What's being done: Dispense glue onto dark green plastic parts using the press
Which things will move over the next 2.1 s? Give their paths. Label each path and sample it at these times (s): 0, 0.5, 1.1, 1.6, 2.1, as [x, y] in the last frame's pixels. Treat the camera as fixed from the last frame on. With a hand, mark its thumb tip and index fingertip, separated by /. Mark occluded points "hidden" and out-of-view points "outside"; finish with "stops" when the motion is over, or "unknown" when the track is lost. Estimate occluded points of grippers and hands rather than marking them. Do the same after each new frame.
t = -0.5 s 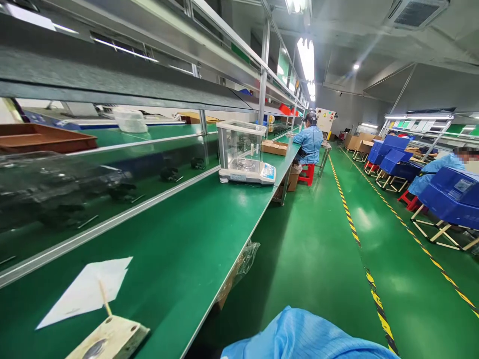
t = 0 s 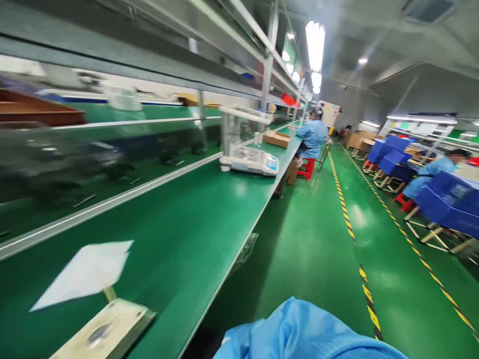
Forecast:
white wiping cloth: hidden hidden [177, 268] [171, 281] hidden

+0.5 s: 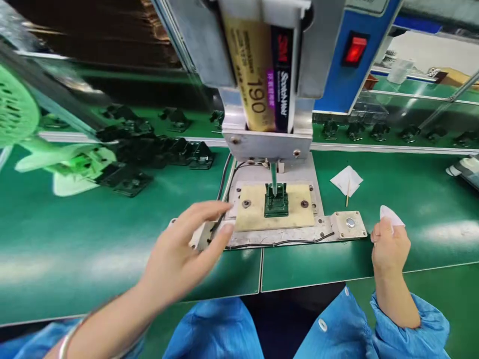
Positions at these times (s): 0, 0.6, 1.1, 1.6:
dark green plastic part: [276, 200] [275, 199] [254, 285] outside
white wiping cloth: hidden [382, 218] [391, 228] [292, 337]
left hand: [233, 226]/[237, 207] [277, 207]/[275, 190] [265, 247]/[274, 273] [276, 312]/[265, 358]

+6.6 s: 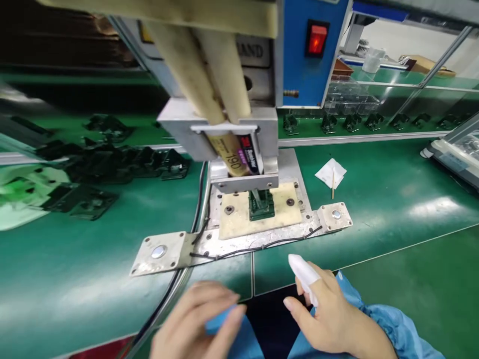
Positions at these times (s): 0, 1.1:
white wiping cloth: [304, 274] [295, 295]
left hand: [224, 303]/[229, 306] [285, 350]/outside
right hand: [296, 296]/[288, 263] [272, 332]/[284, 258]

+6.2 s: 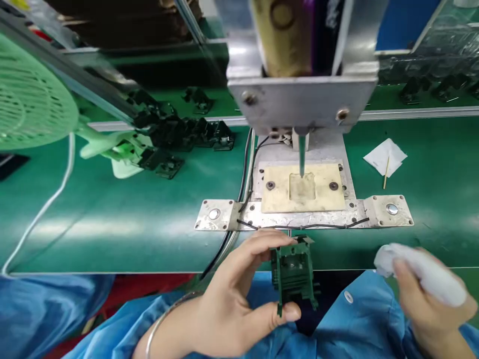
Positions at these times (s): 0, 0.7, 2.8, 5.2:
dark green plastic part: [295, 273] [275, 268] hidden hidden
white wiping cloth: [419, 271] [385, 283] [404, 222] hidden
left hand: [295, 301]/[291, 241] [277, 315]/[278, 236] unknown
right hand: [390, 256]/[392, 252] [343, 285]/[339, 281] [395, 205]/[393, 205] unknown

